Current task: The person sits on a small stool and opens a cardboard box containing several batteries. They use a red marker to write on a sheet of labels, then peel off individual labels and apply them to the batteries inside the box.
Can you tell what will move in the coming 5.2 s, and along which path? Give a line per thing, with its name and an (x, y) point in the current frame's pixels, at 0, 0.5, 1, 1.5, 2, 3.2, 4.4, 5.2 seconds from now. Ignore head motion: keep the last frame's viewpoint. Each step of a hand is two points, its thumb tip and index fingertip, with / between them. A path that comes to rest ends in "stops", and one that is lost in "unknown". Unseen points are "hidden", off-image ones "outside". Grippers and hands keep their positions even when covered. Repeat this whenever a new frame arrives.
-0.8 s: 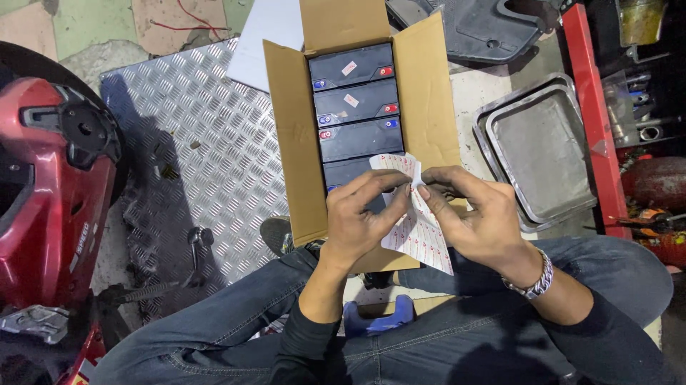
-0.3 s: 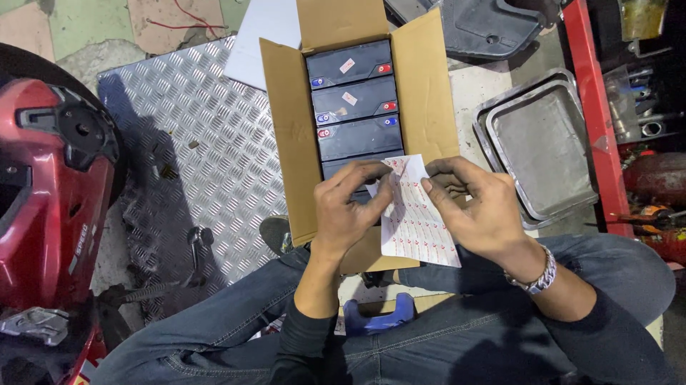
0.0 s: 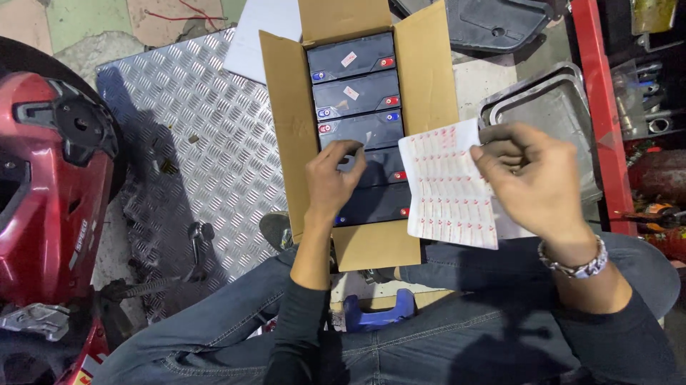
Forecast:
white sheet of red-printed labels: (450, 186) (448, 187) (444, 188) (413, 212) (418, 205) (419, 210) (450, 187) (407, 217)
left hand: (360, 150)/(361, 148) (359, 146)/(356, 143) (381, 164)/(367, 140) (396, 175)/(387, 152) (407, 186)/(406, 175) (400, 179)/(397, 178) (370, 200)/(364, 171) (386, 190)/(388, 182)
right hand: (473, 154)/(477, 145) (472, 153)/(476, 144) (467, 155)/(472, 145) (429, 187)/(428, 170) (422, 185)/(420, 169) (419, 184)/(421, 168) (457, 157)/(468, 134) (405, 194)/(407, 172)

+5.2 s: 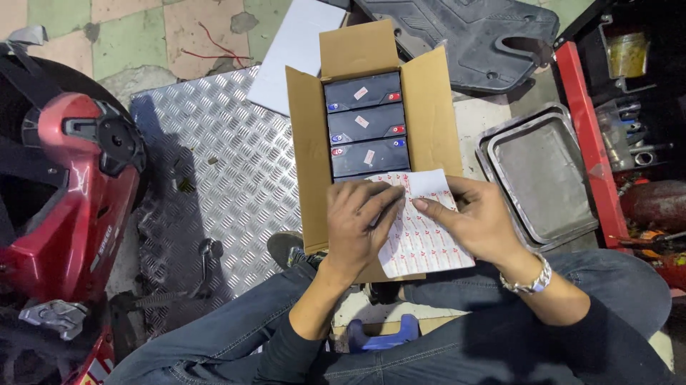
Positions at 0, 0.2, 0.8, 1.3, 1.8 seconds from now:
right hand: (416, 205)/(418, 186) (419, 206)/(414, 189) (416, 210)/(409, 197) (416, 206)/(414, 191) (412, 208)/(408, 193)

